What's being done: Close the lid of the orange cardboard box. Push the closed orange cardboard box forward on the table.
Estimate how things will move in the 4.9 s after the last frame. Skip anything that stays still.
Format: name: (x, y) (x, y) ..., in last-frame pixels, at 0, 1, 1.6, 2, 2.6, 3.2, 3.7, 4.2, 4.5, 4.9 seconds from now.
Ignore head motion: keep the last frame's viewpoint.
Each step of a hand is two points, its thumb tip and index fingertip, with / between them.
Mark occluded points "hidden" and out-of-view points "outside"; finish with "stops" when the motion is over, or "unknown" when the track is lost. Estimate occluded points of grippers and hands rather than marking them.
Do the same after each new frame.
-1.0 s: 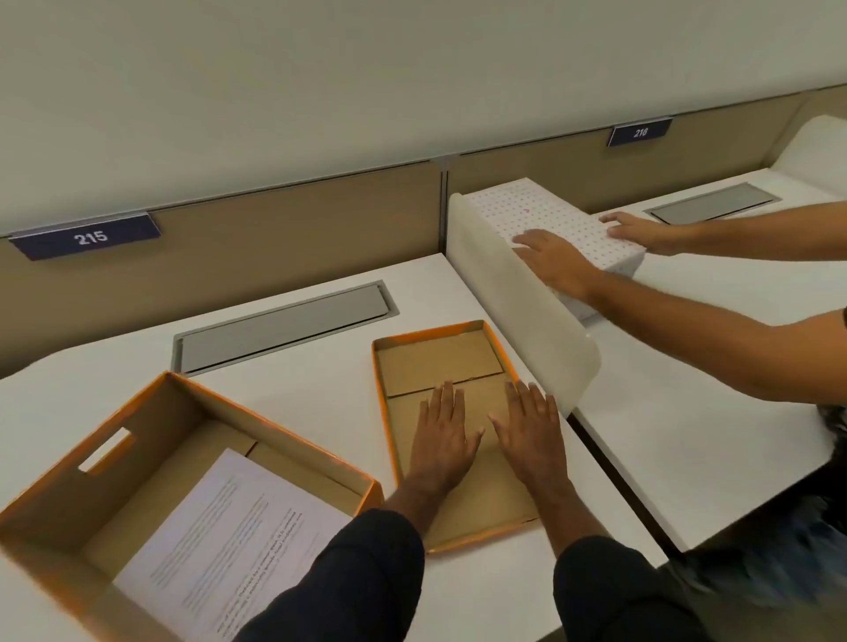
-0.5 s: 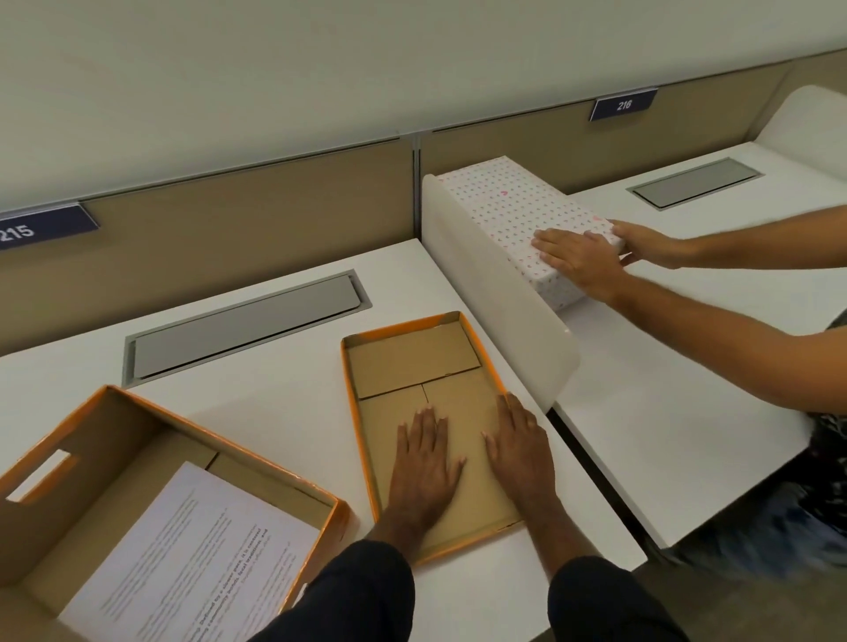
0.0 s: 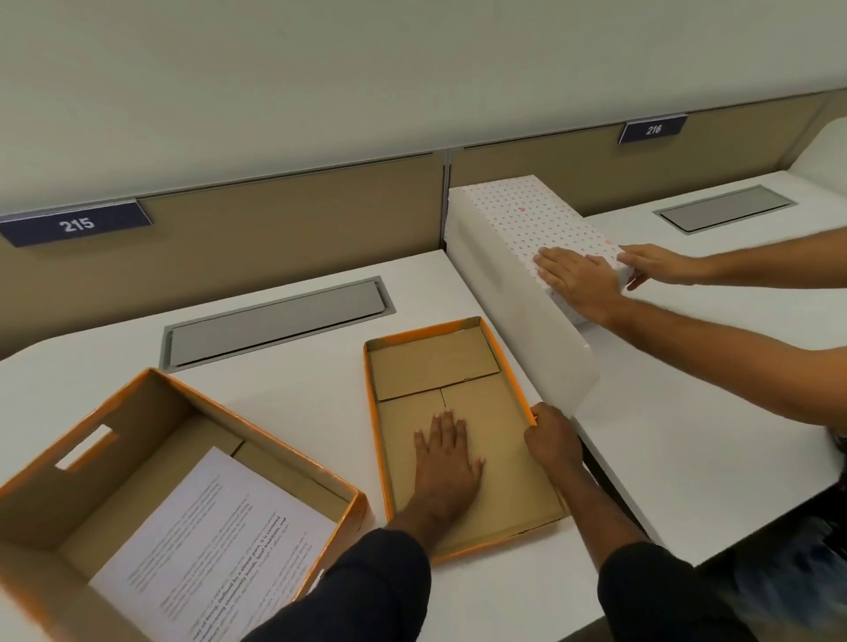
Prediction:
orange cardboard box lid: (453, 430) (335, 368) (254, 445) (190, 495) (197, 515) (155, 532) (161, 531) (179, 532) (184, 532) (187, 531)
left hand: (480, 451)/(456, 414) (315, 353)/(305, 352) (124, 471)/(70, 468) (18, 574)/outside (35, 603)/(4, 600) (252, 595)/(204, 529) (302, 621)/(251, 540) (145, 492)/(86, 466) (132, 484)/(71, 461) (97, 488)/(51, 462)
right hand: (534, 427)/(530, 418) (353, 368)/(355, 342) (287, 381)/(307, 368) (211, 426)/(238, 391) (214, 455)/(243, 406) (214, 496)/(227, 436) (245, 510)/(250, 455) stops

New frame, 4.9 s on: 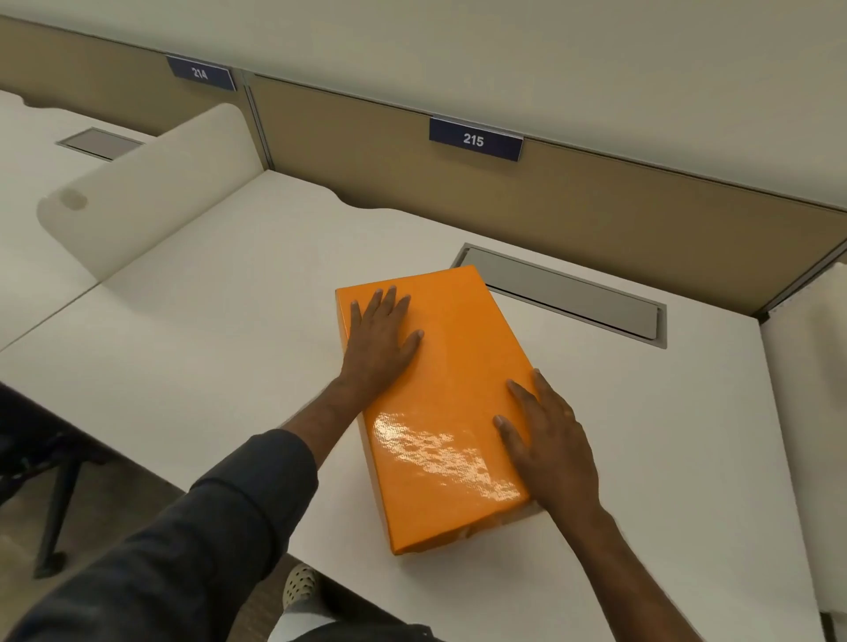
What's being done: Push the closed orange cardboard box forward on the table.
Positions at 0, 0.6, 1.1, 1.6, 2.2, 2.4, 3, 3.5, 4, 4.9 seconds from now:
orange cardboard box lid: (439, 397) (432, 391) (398, 356) (321, 261) (273, 209) (264, 203) (258, 204) (251, 197) (246, 188) (213, 173)
orange cardboard box: (441, 428) (392, 402) (338, 354) (240, 251) (205, 190) (203, 183) (208, 187) (200, 178) (198, 172) (162, 160)
left hand: (420, 328)/(404, 293) (378, 359)/(338, 319) (353, 322)/(319, 287) (276, 230)/(246, 203) (223, 177)/(197, 161) (211, 168)/(191, 156) (209, 174)/(189, 165) (250, 192)/(229, 179) (243, 184)/(223, 168) (214, 168)/(205, 143)
right hand: (498, 417)/(515, 379) (496, 366)/(525, 353) (449, 327)/(486, 326) (362, 234)/(392, 235) (311, 189)/(331, 189) (304, 185)/(325, 185) (296, 187)/(318, 187) (269, 197)/(273, 177) (257, 192)/(270, 173) (215, 175)/(241, 163)

